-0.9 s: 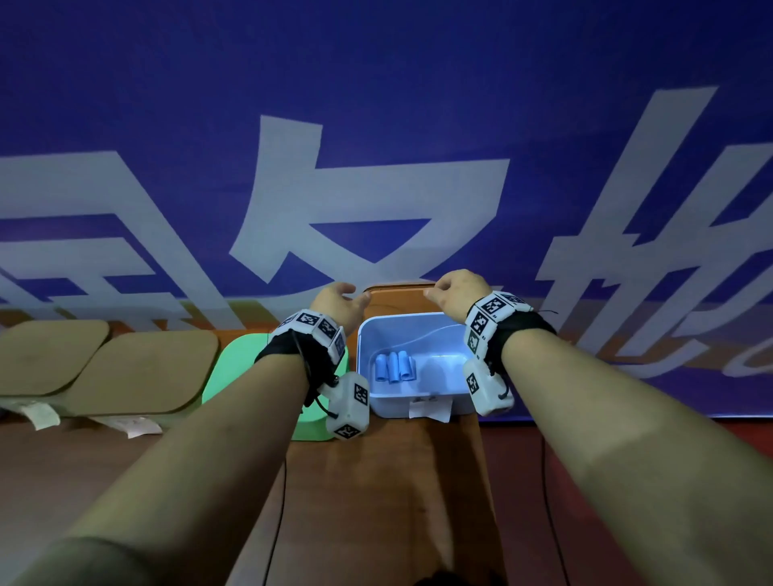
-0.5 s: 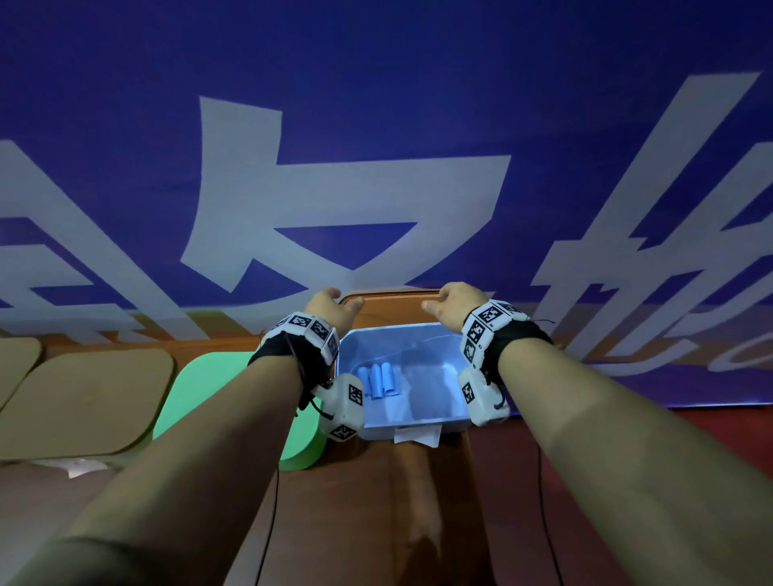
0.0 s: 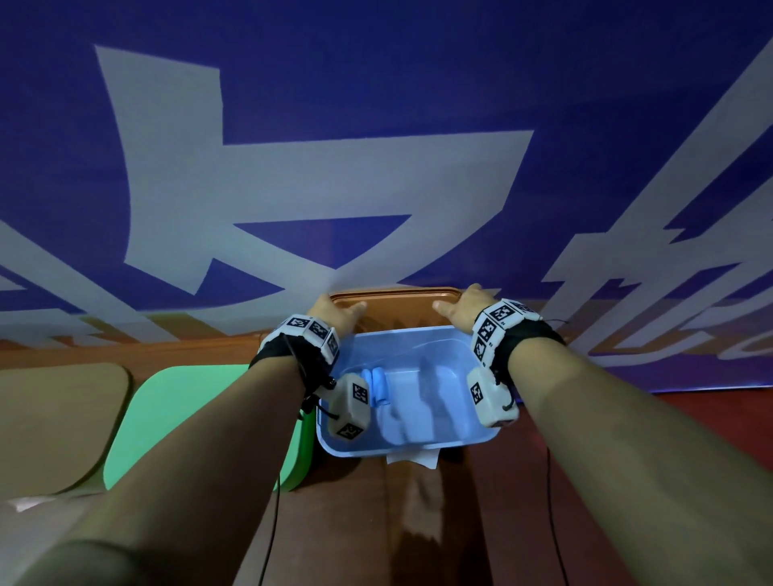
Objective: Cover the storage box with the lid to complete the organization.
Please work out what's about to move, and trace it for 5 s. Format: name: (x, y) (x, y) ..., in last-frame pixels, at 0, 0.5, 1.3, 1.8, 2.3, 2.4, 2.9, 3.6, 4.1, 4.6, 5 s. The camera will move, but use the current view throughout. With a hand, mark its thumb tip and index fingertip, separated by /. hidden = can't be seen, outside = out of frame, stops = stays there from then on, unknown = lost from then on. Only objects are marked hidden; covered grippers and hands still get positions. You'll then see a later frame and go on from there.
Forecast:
orange rectangular lid: (395, 312) (387, 313) (386, 326) (396, 351) (402, 376) (402, 378) (406, 382) stops
left hand: (362, 300)/(331, 300) (351, 299)/(313, 306) (350, 322)/(334, 344) (365, 412)/(341, 397) (377, 426)/(339, 396) (379, 427)/(339, 396) (389, 439)/(348, 397) (393, 437)/(354, 381) (400, 401)/(357, 354) (400, 398)/(361, 356) (402, 401)/(363, 362)
right hand: (437, 302)/(483, 285) (430, 302)/(459, 300) (416, 316)/(445, 315) (434, 385)/(463, 334) (448, 400)/(475, 356) (449, 400)/(474, 355) (454, 402)/(477, 358) (433, 393)/(463, 346) (430, 392)/(455, 348) stops

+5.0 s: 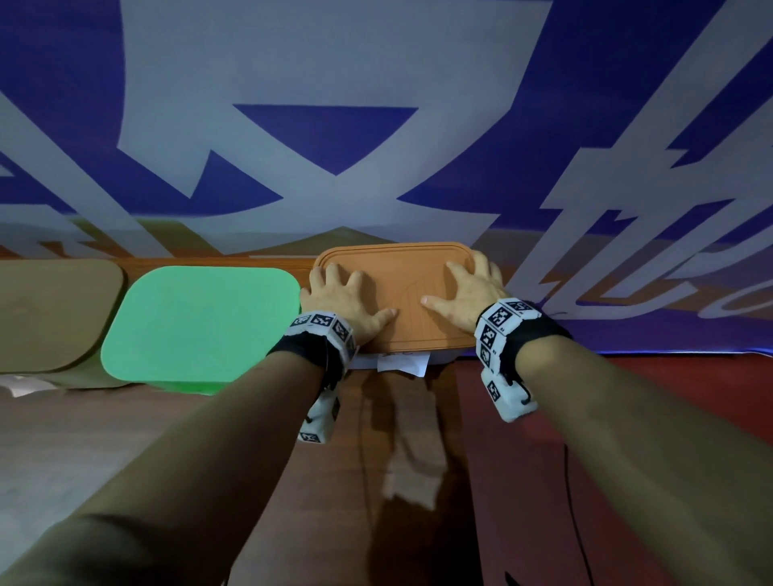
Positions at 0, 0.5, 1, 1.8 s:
left hand: (396, 308)/(358, 273) (414, 307)/(371, 256) (412, 307)/(371, 253) (402, 317)/(367, 259)
right hand: (423, 298)/(449, 260) (417, 295)/(444, 250) (416, 294)/(444, 252) (403, 305)/(423, 255)

